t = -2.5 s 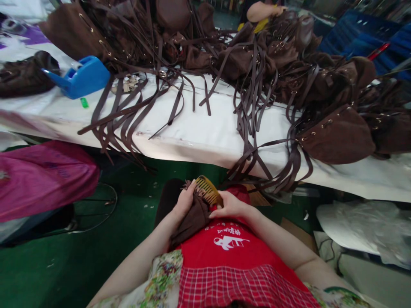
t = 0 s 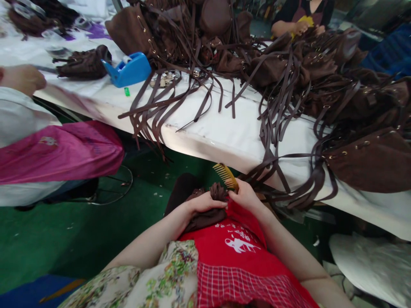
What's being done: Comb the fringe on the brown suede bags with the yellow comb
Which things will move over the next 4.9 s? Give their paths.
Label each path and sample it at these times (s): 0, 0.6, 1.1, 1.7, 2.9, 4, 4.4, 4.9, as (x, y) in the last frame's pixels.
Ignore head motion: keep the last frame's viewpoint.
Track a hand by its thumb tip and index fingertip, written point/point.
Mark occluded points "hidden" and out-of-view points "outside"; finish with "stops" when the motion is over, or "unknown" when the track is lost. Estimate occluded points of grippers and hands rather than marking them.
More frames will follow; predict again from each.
yellow wide-tooth comb: (227, 177) (221, 184) (224, 185) (221, 185) (243, 179) (237, 170) (223, 175) (224, 199)
brown suede fringed bag: (205, 211) (205, 211) (204, 209) (203, 212) hidden (201, 192) (200, 194) (204, 211)
left hand: (228, 205)/(229, 204) (228, 195)/(221, 207) (224, 197)/(218, 205) (226, 199)/(220, 212) unknown
right hand: (230, 191)/(228, 186) (227, 189)/(229, 189) (234, 191)/(231, 196) (227, 191)/(230, 193) (240, 190)/(238, 186) (233, 178)/(235, 164) (218, 199)/(221, 186) (237, 228)/(225, 227)

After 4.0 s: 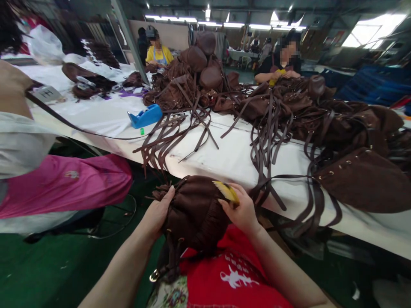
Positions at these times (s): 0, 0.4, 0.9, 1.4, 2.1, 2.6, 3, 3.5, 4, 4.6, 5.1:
yellow wide-tooth comb: (227, 192) (216, 198) (212, 217) (233, 198) (222, 215) (219, 210) (235, 213) (220, 219) (219, 216) (228, 206) (230, 208)
brown suede fringed bag: (195, 214) (195, 216) (194, 229) (203, 249) (209, 245) (215, 243) (211, 242) (210, 245) (211, 243) (211, 241) (213, 239)
left hand: (175, 188)/(179, 190) (180, 191)/(185, 194) (198, 173)/(200, 163) (226, 239)/(231, 238) (228, 231)/(229, 233) (231, 217)/(229, 221) (227, 223)/(229, 225) (229, 223)/(229, 223) (231, 223)/(228, 232) (230, 222)/(225, 231) (229, 219)/(224, 227)
right hand: (223, 200)/(225, 187) (212, 221)/(215, 209) (222, 245)/(213, 247) (236, 222)/(236, 225) (232, 224)/(234, 230) (226, 215)/(228, 218) (242, 218)/(242, 225) (229, 223)/(230, 226) (229, 223)/(230, 226) (236, 213)/(238, 216) (238, 213)/(239, 219)

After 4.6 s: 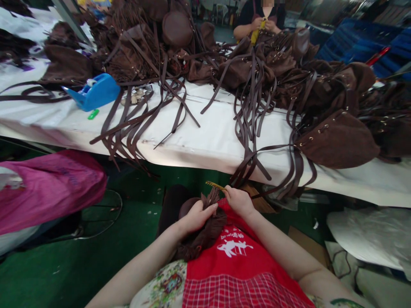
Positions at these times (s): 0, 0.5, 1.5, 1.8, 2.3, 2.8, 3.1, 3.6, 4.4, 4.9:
yellow wide-tooth comb: (216, 187) (218, 188) (197, 204) (200, 199) (211, 178) (224, 177) (229, 177) (212, 197) (212, 208) (213, 201)
brown suede fringed bag: (202, 227) (204, 223) (190, 225) (188, 223) (191, 224) (205, 224) (200, 220) (202, 225) stops
right hand: (224, 192)/(227, 194) (226, 192)/(228, 196) (205, 231)/(201, 211) (206, 216)/(203, 216) (214, 207)/(212, 205) (227, 196)/(225, 195) (231, 187)/(230, 188) (222, 201)/(223, 202) (223, 212)/(226, 214) (224, 205)/(227, 208)

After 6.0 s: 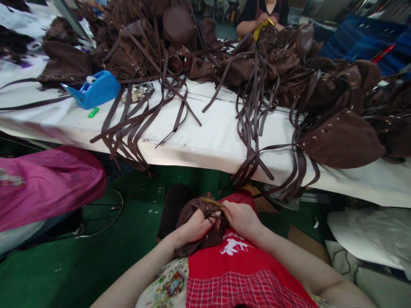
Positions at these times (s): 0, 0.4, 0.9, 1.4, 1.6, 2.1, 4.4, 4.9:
yellow wide-tooth comb: (213, 203) (221, 193) (217, 205) (241, 177) (226, 190) (220, 196) outside (261, 173)
brown suede fringed bag: (200, 226) (202, 223) (202, 224) (203, 222) (204, 221) (205, 221) (173, 66) (173, 66)
left hand: (220, 215)/(220, 226) (219, 213)/(218, 224) (220, 217)/(222, 222) (220, 221)/(224, 224) (221, 221)/(226, 223) (220, 224)/(222, 229) (150, 128)/(151, 116) (207, 155)/(207, 146)
right hand: (224, 207)/(226, 210) (231, 200)/(231, 206) (230, 205)/(230, 209) (245, 183)/(247, 187) (236, 195)/(234, 199) (231, 200)/(234, 202) outside (273, 193)/(265, 189)

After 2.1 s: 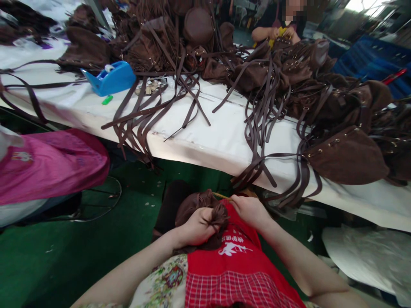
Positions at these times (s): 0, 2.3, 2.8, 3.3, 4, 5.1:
yellow wide-tooth comb: (222, 196) outside (266, 178) (394, 162) (238, 194) (260, 179)
brown suede fringed bag: (202, 220) (190, 65) stops
brown suede fringed bag: (347, 157) (347, 157) (347, 157) (370, 146) (259, 162) (242, 196)
left hand: (221, 222)/(222, 228) (166, 121)/(168, 109) (214, 154)/(214, 146) (224, 151)/(226, 146) (232, 138)/(237, 142) (216, 161)/(217, 158)
right hand: (232, 201)/(235, 203) outside (276, 199)/(267, 194) (369, 170)/(375, 170) (242, 191)/(236, 179) (255, 196)/(247, 181)

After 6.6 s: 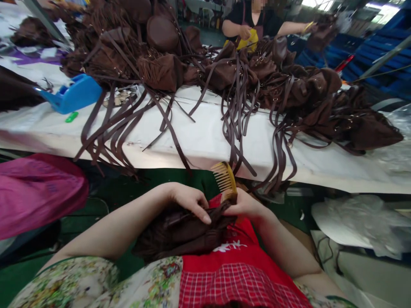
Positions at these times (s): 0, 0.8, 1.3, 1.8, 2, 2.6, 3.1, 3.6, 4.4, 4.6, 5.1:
yellow wide-tooth comb: (225, 181) (220, 189) (212, 194) (211, 196) (213, 187) (219, 182) (226, 183) (222, 189) (215, 196) (217, 197) (223, 199)
brown suede fringed bag: (185, 231) (191, 220) (192, 225) (195, 222) (194, 224) (197, 222) (196, 222) (204, 232) (212, 221) (217, 225) (215, 218)
left hand: (211, 221)/(207, 223) (212, 209)/(216, 206) (221, 206)/(219, 214) (217, 203)/(222, 206) (223, 213)/(224, 210) (222, 218)/(224, 215) (221, 219)/(226, 214) (235, 228)/(233, 233) (232, 208)/(237, 208) (236, 227)/(240, 230) (226, 211)/(229, 207)
right hand: (221, 214)/(220, 208) (229, 193)/(226, 197) (221, 196)/(222, 198) (223, 198)/(224, 201) (221, 193)/(223, 195) (227, 189)/(226, 196) (234, 188)/(233, 198) (228, 199)/(232, 203) (224, 203)/(226, 205) (234, 198)/(238, 205) (232, 204)/(232, 210)

